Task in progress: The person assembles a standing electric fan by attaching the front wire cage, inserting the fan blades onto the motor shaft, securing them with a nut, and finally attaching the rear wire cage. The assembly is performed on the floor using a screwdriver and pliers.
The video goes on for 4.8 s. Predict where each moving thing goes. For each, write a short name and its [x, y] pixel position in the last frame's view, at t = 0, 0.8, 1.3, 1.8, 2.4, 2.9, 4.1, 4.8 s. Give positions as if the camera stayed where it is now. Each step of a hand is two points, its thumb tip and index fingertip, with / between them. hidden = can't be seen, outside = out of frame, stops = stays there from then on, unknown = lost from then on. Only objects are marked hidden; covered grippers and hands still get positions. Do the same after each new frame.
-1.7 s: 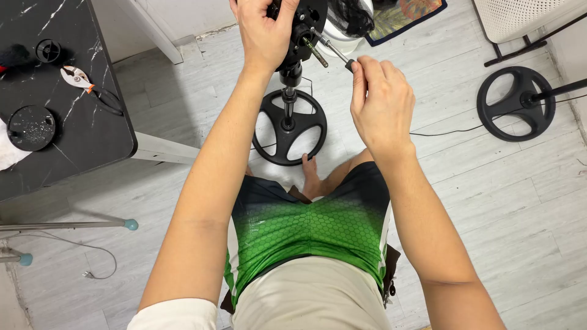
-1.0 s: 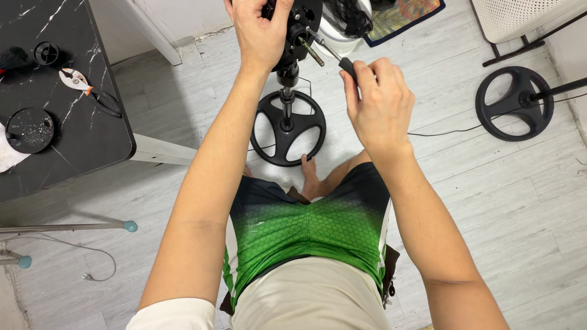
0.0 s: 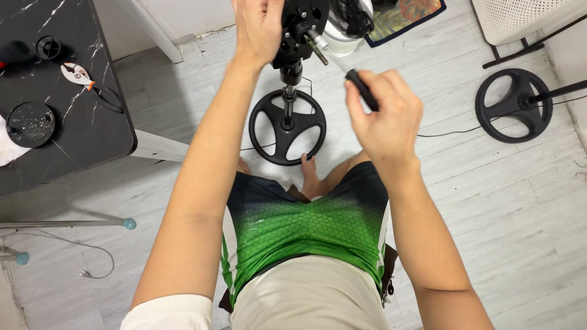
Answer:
black-handled screwdriver: [350, 74] [328, 74] [327, 76] [323, 81] [325, 74] [327, 73] [320, 74] [294, 78]
left hand: outside/[272, 12] outside/[271, 17] outside/[273, 17] outside/[274, 17] outside/[274, 18] outside/[272, 20] outside/[270, 14] [251, 16]/outside
right hand: [349, 84]/[358, 76] [327, 84]/[335, 72] [327, 85]/[333, 72] [318, 82]/[332, 98] [322, 80]/[332, 74] [324, 81]/[334, 74] [317, 75]/[325, 95] [297, 93]/[297, 82]

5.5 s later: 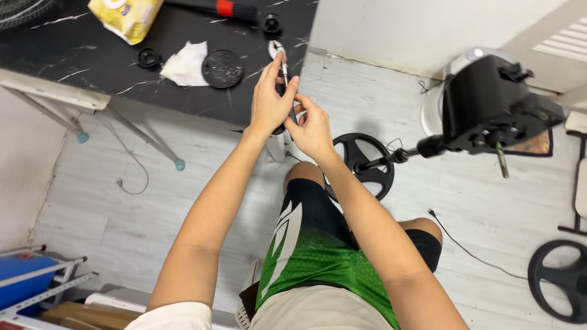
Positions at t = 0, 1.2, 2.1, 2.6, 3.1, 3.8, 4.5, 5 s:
black-handled screwdriver: [288, 92] [255, 59] stops
left hand: [296, 78]/[281, 49] [243, 69]/[242, 61] [244, 72]/[245, 67] [239, 69]/[239, 64] [176, 30]/[173, 23] [53, 7]/[54, 3] [61, 12]/[33, 4] [52, 32]/outside
right hand: [285, 119]/[290, 97] [251, 78]/[250, 73] [252, 79]/[249, 72] [249, 76]/[247, 67] [180, 28]/[168, 8] [86, 32]/[79, 13] [82, 23]/[84, 22] [46, 14]/[67, 22]

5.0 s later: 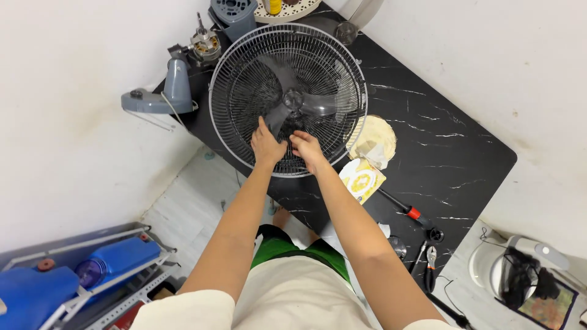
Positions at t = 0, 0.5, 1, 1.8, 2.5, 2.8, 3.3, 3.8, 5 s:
translucent three-blade fan rotor: [293, 99] [301, 99] [391, 82] [403, 126] [391, 124] [394, 138] stops
black wire fan cage with open hub: [288, 105] [288, 105] [288, 105] [288, 105] [288, 105] [288, 105] [288, 105] [319, 99] [302, 101]
black wire fan cage with solid hub: [288, 101] [288, 101] [288, 101] [288, 101] [288, 101] [288, 101] [288, 101] [314, 91] [329, 86]
left hand: [285, 142]/[258, 117] [285, 145]/[275, 120] [347, 126]/[349, 106] [384, 156]/[378, 145] [366, 151]/[369, 135] [347, 143]/[346, 128] [287, 135]/[269, 111] [266, 128]/[250, 110] [255, 132]/[248, 121]
right hand: [292, 135]/[294, 132] [290, 139]/[292, 131] [359, 131]/[363, 119] [380, 154]/[381, 147] [365, 141]/[375, 136] [352, 137]/[362, 133] [341, 142]/[354, 138] [353, 140]/[365, 137] [360, 143]/[372, 133]

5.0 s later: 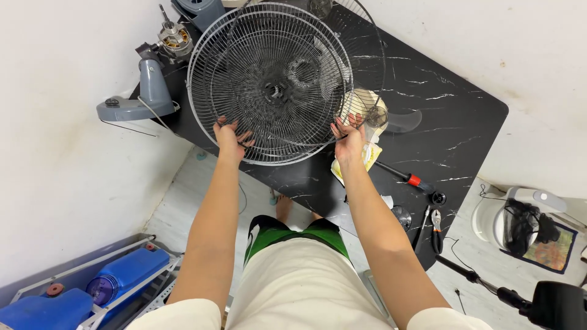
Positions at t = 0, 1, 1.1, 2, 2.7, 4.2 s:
black wire fan cage with open hub: [275, 92] [137, 58] [135, 55] [308, 71] [532, 149] outside
black wire fan cage with solid hub: [304, 72] [281, 86] [280, 87] [284, 85] stops
left hand: [233, 129]/[226, 119] [147, 133]/[119, 127] [144, 136]/[116, 128] [233, 107]/[228, 92] [406, 145]/[401, 125] outside
right hand: [344, 128]/[355, 115] [329, 127]/[338, 121] [327, 127]/[335, 119] [373, 116]/[372, 109] [463, 211]/[479, 205] outside

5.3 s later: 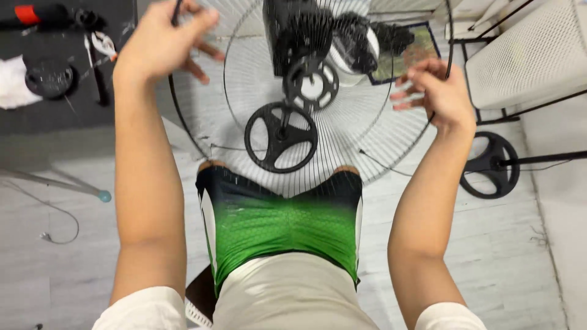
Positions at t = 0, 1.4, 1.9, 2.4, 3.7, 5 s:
black wire fan cage with open hub: [311, 84] [304, 67] [312, 58] [311, 60] [310, 62] [322, 58]
left hand: [213, 15]/[211, 11] [220, 27]/[215, 7] [224, 27]/[205, 1] [217, 32]/[211, 15] [217, 33]/[209, 18] [216, 52]/[197, 21]
right hand: [411, 73]/[412, 73] [353, 78]/[389, 58] [291, 76]/[313, 47] [286, 90]/[312, 46] [295, 77]/[313, 47] [299, 73]/[334, 45]

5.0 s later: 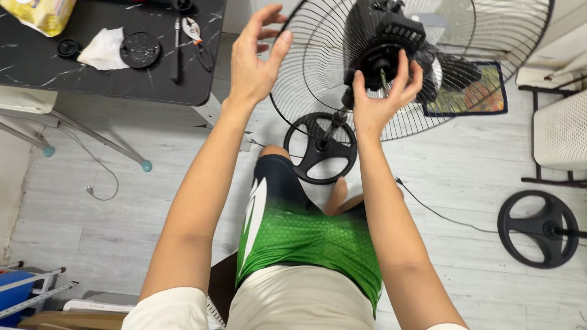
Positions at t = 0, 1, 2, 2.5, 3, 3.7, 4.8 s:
black wire fan cage with open hub: [385, 64] [397, 73] [381, 80] stops
black plastic ring nut: [68, 48] [68, 48] [68, 48] [68, 48] [68, 48] [86, 66] [194, 48]
left hand: [289, 37]/[278, 6] [276, 48]/[268, 28] [262, 58]/[241, 29] [138, 75]/[116, 62] [99, 88]/[83, 79] [107, 81]/[93, 66] [204, 56]/[203, 53]
right hand: [358, 75]/[401, 53] [372, 77]/[414, 78] [290, 97]/[307, 97] [155, 95]/[143, 60] [119, 95]/[95, 61] [119, 82]/[90, 56] [203, 66]/[204, 34]

